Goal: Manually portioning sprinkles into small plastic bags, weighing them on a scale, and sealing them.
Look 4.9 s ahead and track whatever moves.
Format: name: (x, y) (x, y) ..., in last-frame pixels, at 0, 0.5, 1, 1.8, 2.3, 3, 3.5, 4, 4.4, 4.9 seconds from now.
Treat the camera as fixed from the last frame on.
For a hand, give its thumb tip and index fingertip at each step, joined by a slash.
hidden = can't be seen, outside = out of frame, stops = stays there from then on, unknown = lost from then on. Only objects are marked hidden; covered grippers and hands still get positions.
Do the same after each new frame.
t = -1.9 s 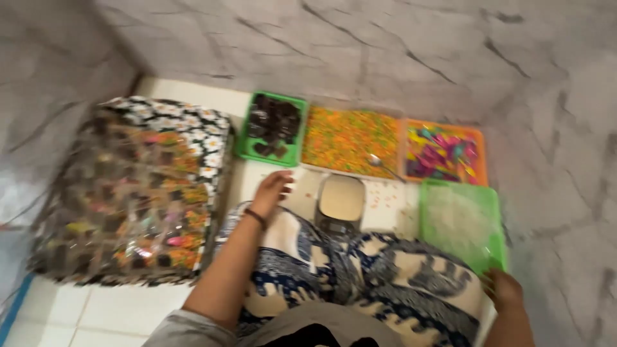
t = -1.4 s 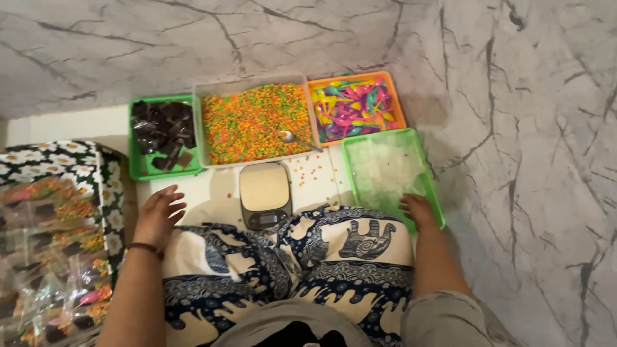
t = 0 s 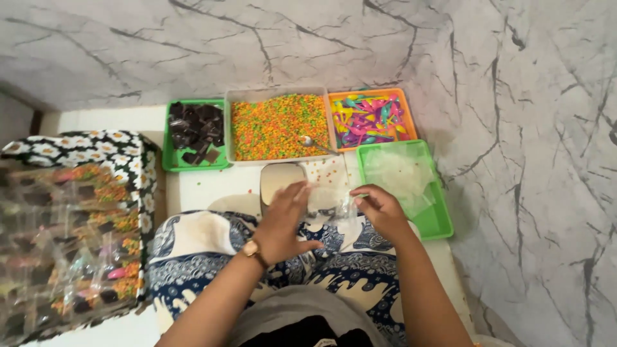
small clear plastic bag: (330, 204) (305, 227) (305, 228) (293, 151) (259, 115) (261, 123) (278, 127) (275, 121) (287, 120) (234, 93)
small pink plastic spoon: hidden hidden hidden hidden hidden (353, 121) (296, 119) (276, 122) (289, 123) (236, 93)
metal spoon: (316, 145) (316, 145) (316, 145) (316, 145) (316, 145) (316, 145) (316, 145) (319, 138) (327, 148) (289, 132)
left hand: (322, 243)/(311, 184) (318, 250)/(313, 202) (298, 242)/(295, 202) (305, 169)/(293, 132) (274, 121)/(253, 98) (276, 129)/(250, 107) (285, 139)/(276, 114) (283, 132)/(271, 106) (297, 141)/(292, 111) (252, 105)/(220, 75)
right hand: (360, 202)/(353, 195) (329, 229)/(321, 224) (322, 232)/(321, 220) (344, 151)/(341, 148) (347, 127)/(348, 129) (353, 124)/(351, 119) (305, 123)/(305, 116) (317, 133)/(318, 132) (328, 145)/(333, 146) (290, 134)/(291, 130)

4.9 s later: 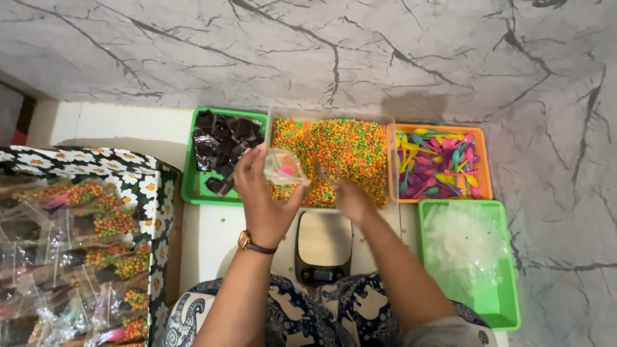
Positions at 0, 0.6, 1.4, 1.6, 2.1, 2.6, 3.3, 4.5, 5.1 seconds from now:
small clear plastic bag: (284, 169) (274, 172) (277, 177) (282, 177) (295, 184) (312, 196) (343, 194) (345, 181) (346, 185)
small pink plastic spoon: (287, 170) (278, 173) (281, 179) (285, 178) (295, 188) (318, 199) (344, 190) (347, 179) (348, 184)
metal spoon: (328, 176) (342, 163) (348, 189) (310, 200) (356, 201) (390, 185) (384, 201) (381, 184) (372, 191)
left hand: (305, 183)/(269, 147) (298, 185)/(255, 146) (301, 186)/(259, 151) (305, 188)/(266, 154) (310, 199)/(283, 161) (322, 213)/(304, 176) (356, 209)/(338, 175) (359, 193)/(338, 164) (360, 198)/(341, 174)
right hand: (337, 195)/(337, 186) (341, 178)/(340, 180) (355, 205)/(353, 208) (316, 216)/(314, 215) (368, 216)/(364, 210) (408, 204)/(404, 194) (410, 201)/(401, 199) (409, 197)/(405, 190) (403, 196)/(397, 191)

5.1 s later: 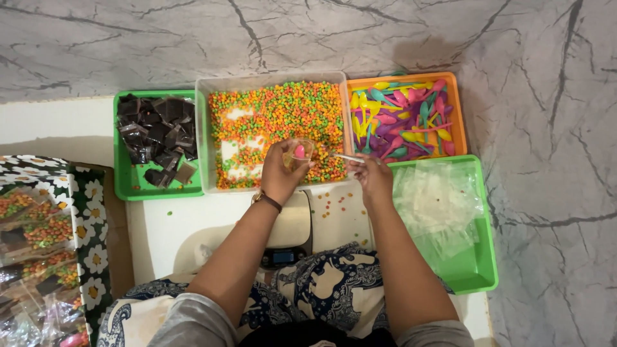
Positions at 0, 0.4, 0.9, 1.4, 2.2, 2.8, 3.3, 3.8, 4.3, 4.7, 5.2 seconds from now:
metal spoon: (342, 156) (346, 152) (350, 161) (341, 165) (340, 152) (341, 162) (338, 149) (338, 156) (342, 149) (327, 143) (335, 163)
right hand: (365, 158)/(360, 154) (368, 159)/(361, 153) (366, 164)/(362, 159) (360, 166)/(356, 162) (356, 163)/(353, 155) (361, 163)/(356, 159) (357, 160)/(353, 151) (345, 165)/(342, 157) (368, 156)/(362, 150) (351, 161)/(345, 151) (358, 162)/(352, 159)

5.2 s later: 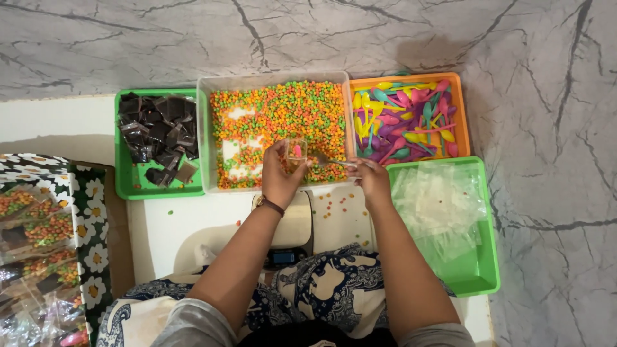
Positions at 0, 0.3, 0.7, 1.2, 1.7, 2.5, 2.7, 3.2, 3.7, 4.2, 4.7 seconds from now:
small clear plastic bag: (295, 153) (298, 152) (299, 147) (298, 145) (295, 217) (279, 221) (290, 216) (286, 214) (286, 214) (279, 222) (187, 243)
small pink plastic spoon: (297, 151) (299, 150) (299, 146) (299, 140) (297, 172) (293, 218) (301, 214) (297, 212) (297, 212) (290, 218) (183, 242)
metal spoon: (335, 162) (347, 144) (343, 136) (342, 157) (334, 157) stops
left hand: (311, 163)/(284, 143) (314, 163)/(287, 141) (316, 159)/(287, 133) (313, 161)/(289, 126) (314, 238)/(282, 190) (177, 271)/(102, 240) (171, 250)/(143, 217) (167, 253)/(145, 216) (167, 254)/(146, 216) (236, 279)/(215, 222) (202, 269)/(173, 218)
right hand: (359, 162)/(353, 158) (380, 153)/(372, 147) (372, 154)/(368, 143) (366, 163)/(369, 156) (301, 227)/(301, 220) (302, 218)/(310, 211) (313, 216)/(315, 210) (321, 212)/(325, 206) (330, 210)/(330, 210) (298, 227)/(305, 222) (238, 188)/(231, 177)

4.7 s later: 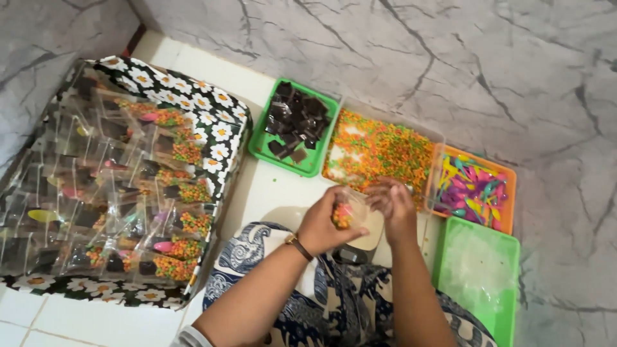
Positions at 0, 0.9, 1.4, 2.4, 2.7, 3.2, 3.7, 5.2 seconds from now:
small clear plastic bag: (348, 211) (327, 190) (332, 195) (406, 313) (422, 340) outside outside outside
small pink plastic spoon: (344, 209) (326, 187) (330, 191) hidden hidden hidden hidden hidden
dark chocolate sachet: (286, 151) (287, 148) (320, 135) (420, 323) outside outside outside outside
left hand: (365, 233)/(347, 189) (340, 204)/(324, 170) (350, 206)/(329, 174) (428, 342)/(424, 303) outside/(444, 334) outside/(440, 337) outside outside
right hand: (397, 186)/(384, 177) (284, 154)/(284, 151) (325, 147)/(330, 143) (427, 323)/(430, 314) outside/(441, 345) outside outside outside/(451, 308)

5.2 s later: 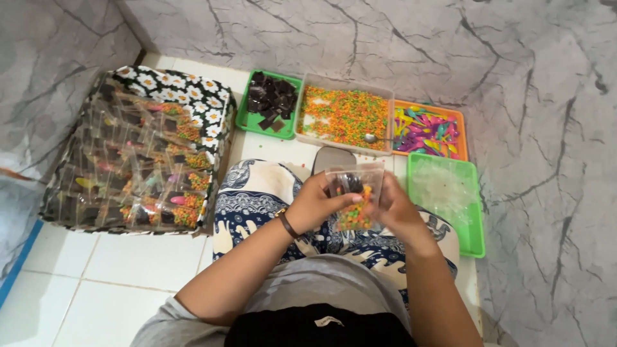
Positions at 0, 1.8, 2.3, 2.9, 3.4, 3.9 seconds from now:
small clear plastic bag: (354, 199) (176, 148) stops
left hand: (356, 201)/(353, 184) (182, 151)/(163, 139) (207, 182)/(208, 161) (221, 148)/(215, 137) (262, 156)/(278, 163) (234, 153)/(249, 161)

